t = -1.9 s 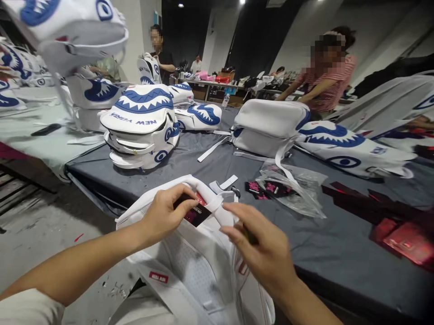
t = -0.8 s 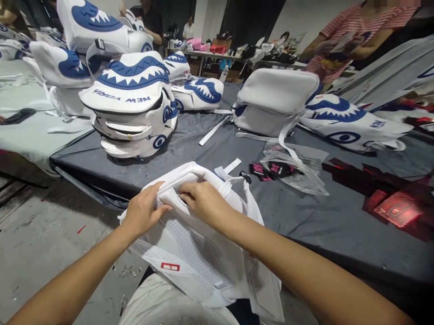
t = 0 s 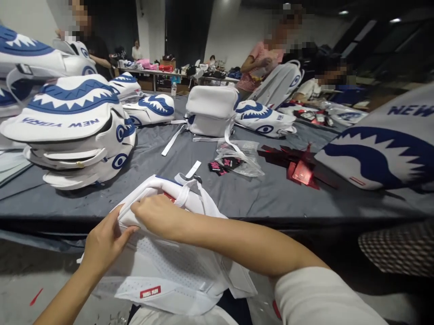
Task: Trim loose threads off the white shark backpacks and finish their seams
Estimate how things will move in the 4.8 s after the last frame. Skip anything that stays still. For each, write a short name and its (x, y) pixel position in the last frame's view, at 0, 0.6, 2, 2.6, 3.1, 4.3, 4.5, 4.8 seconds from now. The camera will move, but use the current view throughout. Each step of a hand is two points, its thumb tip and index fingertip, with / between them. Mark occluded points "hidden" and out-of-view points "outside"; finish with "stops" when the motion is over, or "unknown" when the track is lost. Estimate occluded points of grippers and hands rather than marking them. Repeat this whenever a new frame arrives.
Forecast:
white shark backpack: (170, 248) (219, 218) (276, 119) stops
white shark backpack: (71, 117) (71, 117) (79, 140) (148, 192) (216, 243) (220, 219) (216, 222) (209, 216)
green pen-shaped thread trimmer: hidden (309, 303) hidden (234, 208) (280, 264) (311, 237) (278, 210) (262, 221)
left hand: (133, 224)/(124, 207) (312, 234)/(307, 197) (100, 166)/(91, 174) unknown
right hand: (138, 217)/(140, 214) (301, 320)/(258, 282) unknown

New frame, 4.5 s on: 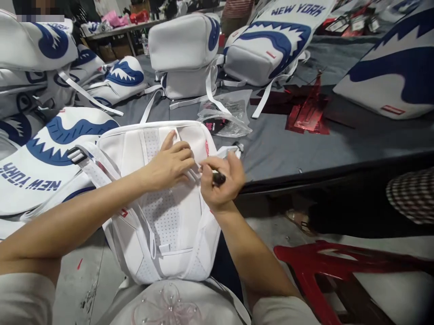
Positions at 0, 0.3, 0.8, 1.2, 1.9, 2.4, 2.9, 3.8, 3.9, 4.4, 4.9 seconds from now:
white shark backpack: (163, 200) (160, 196) (156, 191) (155, 189) (157, 186) (166, 206) (191, 276) (183, 238) (182, 238) (171, 231) (170, 226)
green pen-shaped thread trimmer: (217, 178) (218, 190) (223, 191) (220, 190) (222, 189) (228, 195) (188, 225) (192, 231) (191, 228) (186, 210) (188, 207)
left hand: (188, 173)/(188, 166) (192, 182)/(192, 177) (192, 189)/(188, 180) (192, 189)/(187, 180) (192, 188)/(188, 179) (180, 168)/(179, 158) (157, 196)/(152, 194) (173, 199)/(180, 167) (174, 196)/(180, 167) (172, 191)/(173, 163) (173, 190)/(174, 161)
right hand: (210, 169)/(234, 151) (206, 182)/(206, 179) (203, 181)/(204, 187) (203, 181)/(203, 188) (202, 180)/(202, 186) (208, 188)/(209, 176) (182, 211)/(173, 210) (178, 228)/(172, 223) (178, 224)/(172, 214) (180, 216)/(176, 206) (182, 209)/(177, 206)

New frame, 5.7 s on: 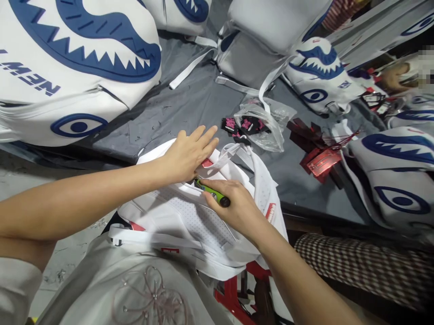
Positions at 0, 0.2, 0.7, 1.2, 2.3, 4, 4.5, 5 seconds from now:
white shark backpack: (203, 209) (206, 218) (208, 229) (216, 224) (209, 222) (207, 196) (214, 258) (191, 247)
green pen-shaped thread trimmer: (213, 192) (216, 197) (196, 202) (206, 193) (190, 193) hidden (323, 241) (236, 201)
black and pink tag: hidden hidden hidden hidden (231, 121) hidden (235, 188) (204, 180)
left hand: (196, 170)/(219, 140) (183, 180)/(219, 143) (170, 180)/(202, 135) (169, 171)/(185, 127) (168, 169)/(188, 130) (167, 167)/(186, 133) (225, 166)/(216, 140) (167, 196)/(165, 163)
right hand: (206, 192)/(200, 183) (208, 195)/(202, 186) (190, 199)/(181, 193) (198, 193)/(191, 184) (183, 189)/(178, 180) unknown

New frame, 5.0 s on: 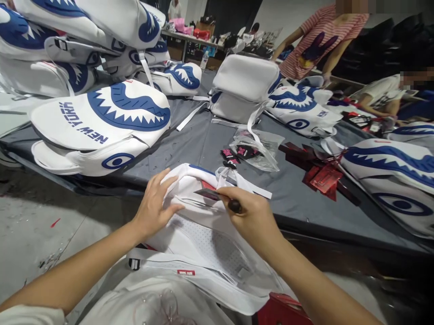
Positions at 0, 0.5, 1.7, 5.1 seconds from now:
white shark backpack: (203, 237) (207, 226) (202, 229) (313, 109)
white shark backpack: (103, 126) (103, 126) (103, 126) (114, 138)
green pen-shaped thread trimmer: (234, 206) (197, 211) (185, 198) (281, 232)
left hand: (183, 206)/(181, 180) (169, 208)/(173, 191) (169, 209)/(171, 199) (52, 60)/(62, 70)
right hand: (224, 199)/(212, 196) (201, 209)/(196, 212) (178, 199)/(179, 199) (267, 222)/(256, 212)

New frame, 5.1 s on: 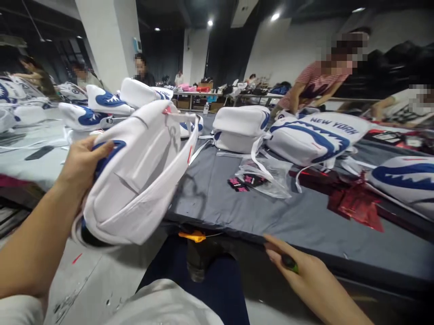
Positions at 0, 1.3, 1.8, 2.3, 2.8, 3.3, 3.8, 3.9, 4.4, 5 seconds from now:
white shark backpack: (139, 176) (191, 211) (186, 221) (191, 224) (187, 220) (185, 219) (184, 220) (186, 216) (183, 226) (185, 231)
green pen-shaped thread trimmer: (288, 262) (231, 234) (247, 245) (260, 225) (252, 233) (251, 230) (252, 230) (253, 225) (252, 231) (272, 263)
right hand: (273, 251)/(262, 240) (222, 230)/(237, 216) (248, 247)/(250, 227) (255, 223)/(246, 216) (236, 222)/(237, 226) (236, 221)/(237, 226) (237, 219)/(237, 224) (236, 219)/(237, 225) (237, 220)/(236, 228) (239, 247)/(247, 226)

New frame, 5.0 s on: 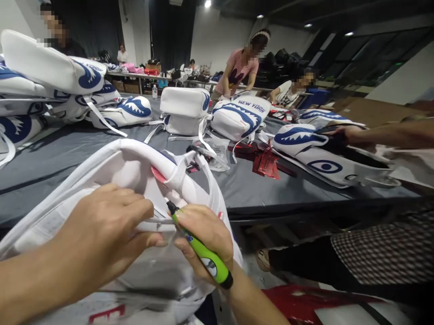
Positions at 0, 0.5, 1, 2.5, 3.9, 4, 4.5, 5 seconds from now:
white shark backpack: (129, 235) (142, 249) (148, 233) (158, 234) (154, 231) (154, 231) (151, 237) (158, 244)
green pen-shaped thread trimmer: (201, 246) (172, 227) (162, 232) (169, 189) (166, 208) (164, 209) (164, 212) (139, 220)
left hand: (164, 228)/(144, 228) (153, 197)/(167, 172) (154, 206)/(169, 177) (153, 199)/(161, 168) (151, 196)/(156, 168) (150, 195)/(155, 168) (143, 205)/(152, 170) (118, 213)/(128, 175)
right hand: (175, 238)/(172, 216) (164, 225)/(156, 215) (153, 236)/(149, 224) (164, 200)/(166, 178) (161, 210)/(155, 209) (160, 210)/(155, 209) (159, 212)/(154, 207) (133, 222)/(128, 216)

